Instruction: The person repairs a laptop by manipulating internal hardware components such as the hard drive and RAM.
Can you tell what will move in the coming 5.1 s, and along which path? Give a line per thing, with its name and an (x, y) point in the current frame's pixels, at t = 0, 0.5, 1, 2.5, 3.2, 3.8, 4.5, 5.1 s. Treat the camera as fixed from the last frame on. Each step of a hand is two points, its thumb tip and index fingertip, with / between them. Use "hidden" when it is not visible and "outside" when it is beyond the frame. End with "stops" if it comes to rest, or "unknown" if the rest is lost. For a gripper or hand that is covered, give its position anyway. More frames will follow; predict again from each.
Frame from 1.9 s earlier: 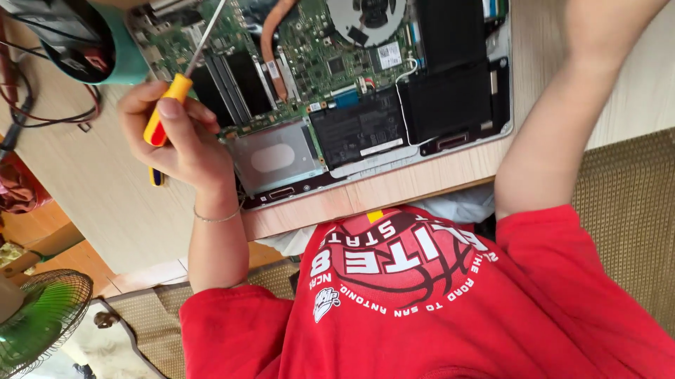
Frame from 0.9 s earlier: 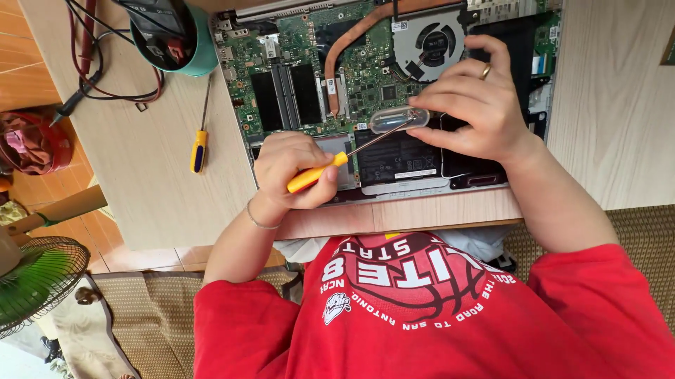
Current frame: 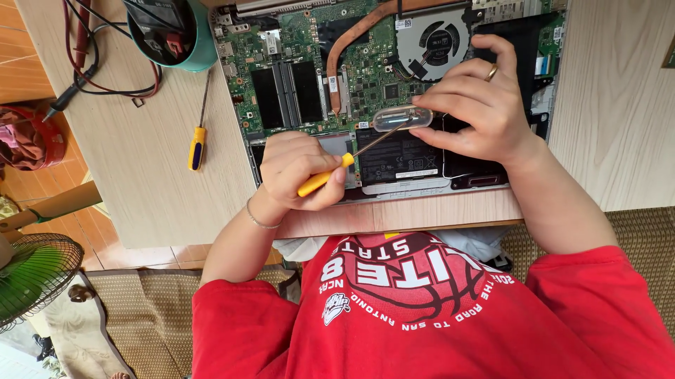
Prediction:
yellow and red screwdriver: (348, 159) (350, 158) (331, 142) outside outside outside (488, 1) (491, 28)
small clear plastic screw container: (402, 118) (402, 118) (405, 87) hidden hidden hidden hidden hidden
left hand: (343, 163)/(332, 161) (343, 162)/(334, 161) (318, 147)/(307, 145) outside outside outside outside (479, 33)/(466, 22)
right hand: (414, 125)/(423, 101) (414, 124)/(424, 100) (418, 105)/(427, 75) outside outside outside outside outside

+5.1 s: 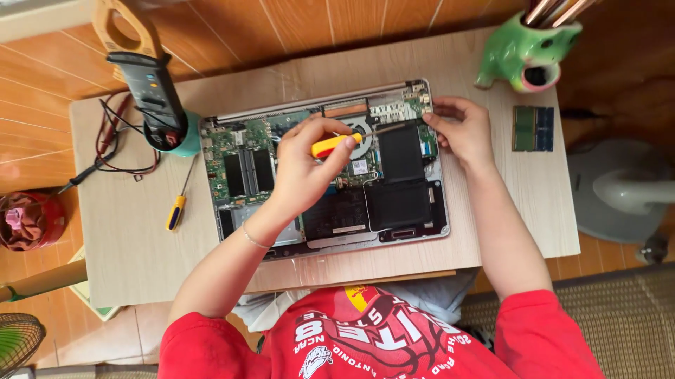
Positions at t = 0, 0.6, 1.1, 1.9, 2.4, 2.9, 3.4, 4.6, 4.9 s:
yellow and red screwdriver: (358, 138) (391, 124) (396, 108) hidden hidden hidden hidden hidden hidden
left hand: (350, 141)/(345, 135) (393, 130)/(389, 121) (406, 109)/(396, 106) (422, 100)/(402, 100) (431, 110)/(430, 103) (434, 105)/(436, 98) (435, 109)/(436, 104) (434, 112)/(433, 102) (438, 104)/(439, 95)
right hand: (426, 117)/(432, 101) (429, 113)/(432, 99) (425, 109)/(428, 96) (425, 109)/(427, 99) (430, 109)/(435, 108) (433, 105)/(436, 105) stops

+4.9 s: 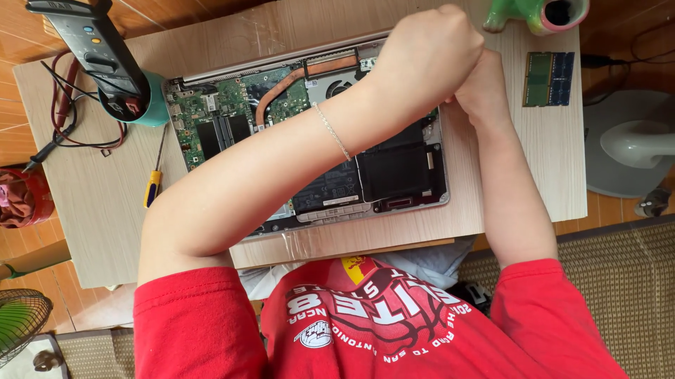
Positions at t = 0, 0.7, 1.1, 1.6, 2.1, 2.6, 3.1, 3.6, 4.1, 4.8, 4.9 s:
yellow and red screwdriver: hidden hidden hidden hidden hidden hidden (291, 122) (217, 192) (212, 203) (215, 164) (206, 152)
opened laptop: (316, 137) (316, 137) (316, 137) (316, 137) (316, 137) (316, 137) (316, 137) (314, 162) (312, 160) (327, 126) (282, 147)
left hand: (445, 65)/(448, 54) (459, 54)/(458, 51) (453, 71)/(455, 56) (456, 31)/(459, 25) (460, 56)/(461, 45) (456, 94)/(445, 97) (281, 140)/(279, 114) (215, 203)/(210, 191) (211, 213)/(209, 201) (214, 174)/(211, 164) (206, 165)/(203, 154)
right hand: (438, 64)/(441, 64) (438, 60)/(443, 57) (443, 59)/(447, 61) (440, 64)/(445, 62) (444, 64)/(450, 62) (459, 60)/(458, 63) (434, 70)/(443, 62) (437, 75)/(450, 72) (443, 74)/(454, 72) (458, 66)/(465, 60) (445, 70)/(453, 57)

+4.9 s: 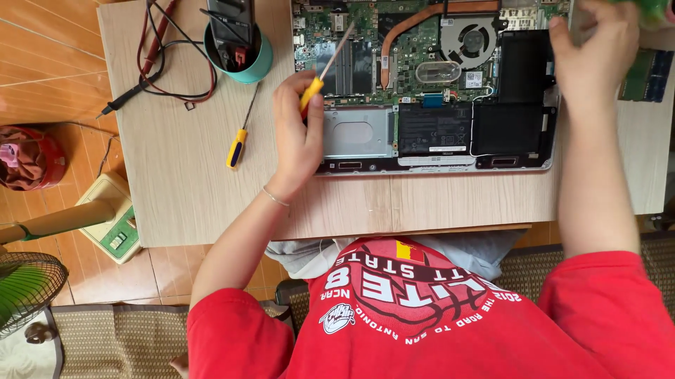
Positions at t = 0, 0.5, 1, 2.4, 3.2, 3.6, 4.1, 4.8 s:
yellow and red screwdriver: (320, 81) (284, 36) (307, 38) (385, 122) (388, 117) (374, 113) (381, 109) (347, 89)
small clear plastic screw container: (438, 73) (438, 73) (454, 55) (424, 91) (426, 81) (427, 80) (427, 80) (454, 37)
opened laptop: (429, 78) (440, 55) stops
left hand: (318, 95)/(313, 83) (291, 47)/(287, 40) (309, 50)/(300, 39) (388, 139)/(377, 120) (388, 139)/(379, 118) (375, 125)/(363, 113) (382, 124)/(373, 110) (341, 101)/(327, 89)
right hand: (560, 36)/(573, 23) (446, 84)/(464, 46) (464, 85)/(471, 59) (424, 108)/(434, 84) (433, 99)/(437, 77) (433, 97)/(437, 76) (431, 98)/(436, 76) (452, 67)/(463, 39)

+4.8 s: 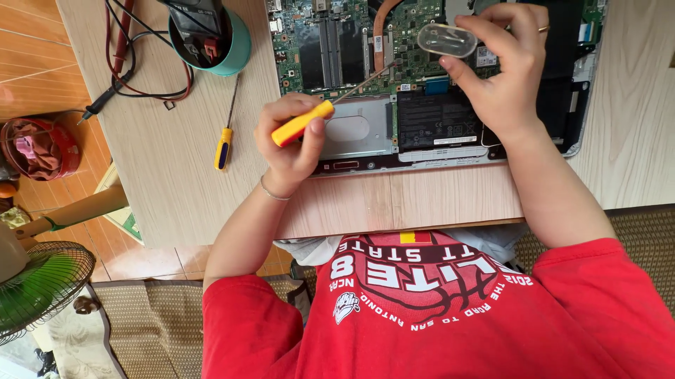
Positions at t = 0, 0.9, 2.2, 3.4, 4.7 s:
yellow and red screwdriver: (329, 107) (328, 94) (330, 92) (338, 124) hidden
small clear plastic screw container: (447, 40) (430, 50) stops
left hand: (323, 120)/(307, 109) (315, 88)/(310, 87) (319, 86)/(314, 86) (347, 122)/(329, 120) (414, 140)/(410, 124)
right hand: (450, 66)/(461, 34) (408, 115)/(406, 111) (408, 110)/(401, 98) (380, 148)/(374, 127) (388, 150)/(384, 118)

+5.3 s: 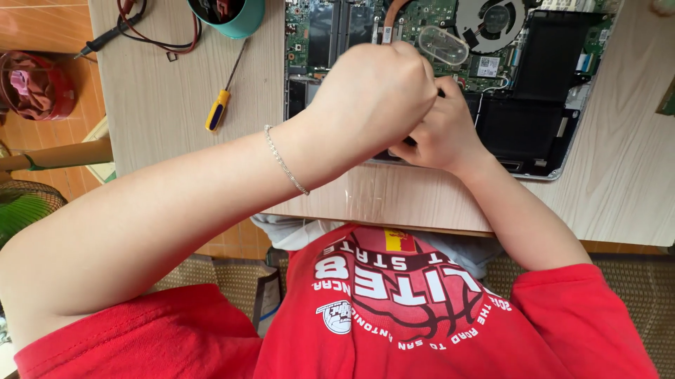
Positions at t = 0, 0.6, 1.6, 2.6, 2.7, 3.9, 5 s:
left hand: (403, 101)/(403, 88) (406, 102)/(407, 91) (411, 105)/(424, 87) (406, 109)/(416, 91) (409, 98)/(414, 81) (420, 99)/(416, 96) (327, 63)/(326, 51)
right hand: (390, 141)/(393, 123) (393, 137)/(395, 116) (393, 137)/(392, 109) (393, 134)/(392, 112) (394, 133)/(394, 118) (395, 137)/(392, 117) (436, 86)/(458, 52)

